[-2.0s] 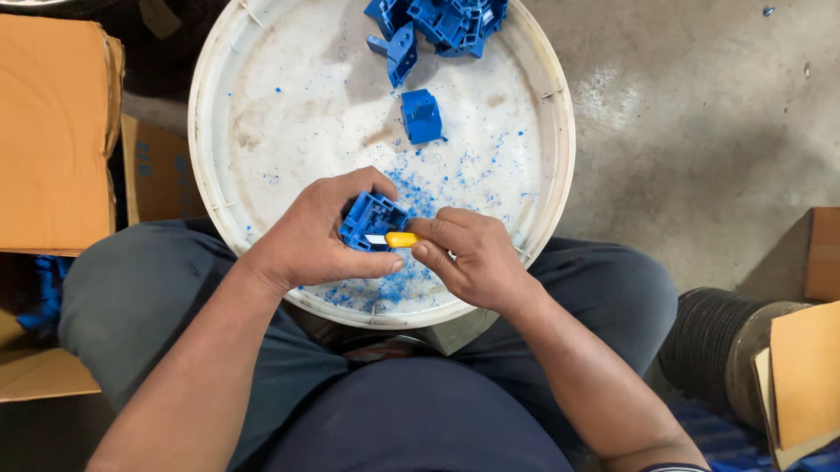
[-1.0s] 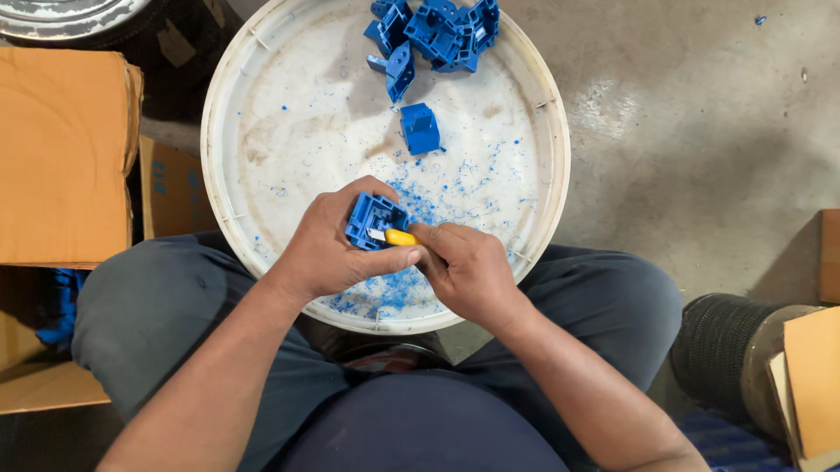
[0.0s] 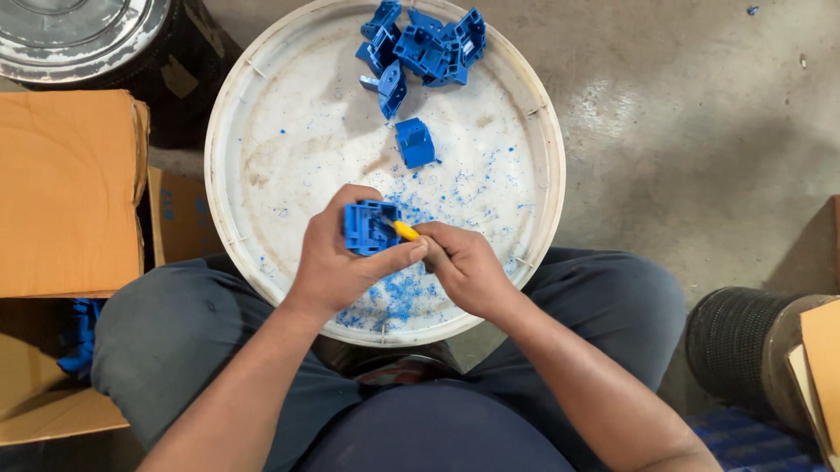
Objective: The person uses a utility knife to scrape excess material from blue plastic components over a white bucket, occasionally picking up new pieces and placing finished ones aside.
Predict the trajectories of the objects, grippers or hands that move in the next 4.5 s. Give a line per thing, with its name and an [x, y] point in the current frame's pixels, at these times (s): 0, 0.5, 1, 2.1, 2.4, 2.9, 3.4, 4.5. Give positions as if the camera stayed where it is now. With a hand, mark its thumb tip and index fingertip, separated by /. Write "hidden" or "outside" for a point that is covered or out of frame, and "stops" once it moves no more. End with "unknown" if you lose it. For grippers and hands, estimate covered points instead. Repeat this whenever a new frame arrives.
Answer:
blue plastic housing: [371, 227] [372, 231] [375, 230] [369, 210] [370, 211] [374, 225] [385, 240] [382, 237]
yellow utility knife: [406, 231] [408, 240] [408, 239] [424, 211] [424, 214] [418, 228] [418, 239] [412, 238]
left hand: [421, 250]/[386, 216] [410, 268]/[393, 216] [409, 263]/[391, 219] [402, 228]/[382, 195] [404, 239]/[381, 204] [393, 248]/[381, 201] [402, 256]/[394, 213] [400, 255]/[390, 211]
right hand: [418, 242]/[410, 235] [417, 251]/[418, 234] [421, 251]/[421, 234] [431, 209]/[427, 194] [440, 231]/[430, 209] [431, 237]/[424, 222] [428, 245]/[422, 231] [422, 245]/[417, 231]

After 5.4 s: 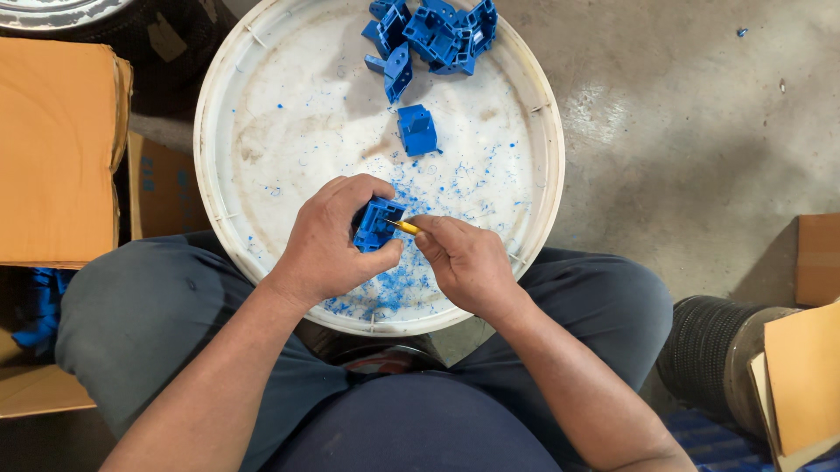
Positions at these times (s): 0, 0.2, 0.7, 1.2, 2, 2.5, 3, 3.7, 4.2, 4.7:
yellow utility knife: [407, 227] [407, 227] [407, 228] [400, 226] [398, 222] [394, 231] [402, 225] [403, 229] [404, 232] [398, 245]
left hand: [394, 244]/[387, 198] [395, 243]/[387, 196] [395, 245]/[386, 199] [403, 245]/[382, 204] [421, 244]/[381, 198] [420, 247]/[384, 209] [420, 243]/[380, 205] [418, 250]/[386, 210] [410, 254]/[386, 209] [398, 259]/[391, 217]
right hand: [417, 235]/[412, 221] [416, 236]/[412, 221] [416, 237]/[411, 222] [411, 242]/[406, 209] [412, 230]/[403, 229] [408, 245]/[401, 236] [411, 241]/[404, 227] [417, 247]/[407, 216] [413, 243]/[408, 224] [406, 250]/[410, 258]

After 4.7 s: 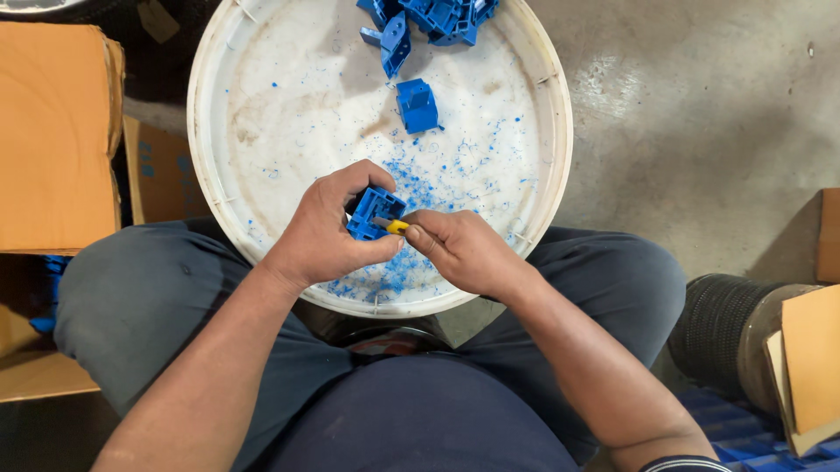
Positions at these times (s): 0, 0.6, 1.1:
right hand: [404, 231]/[410, 240] [409, 241]/[412, 217] [409, 245]/[412, 221]

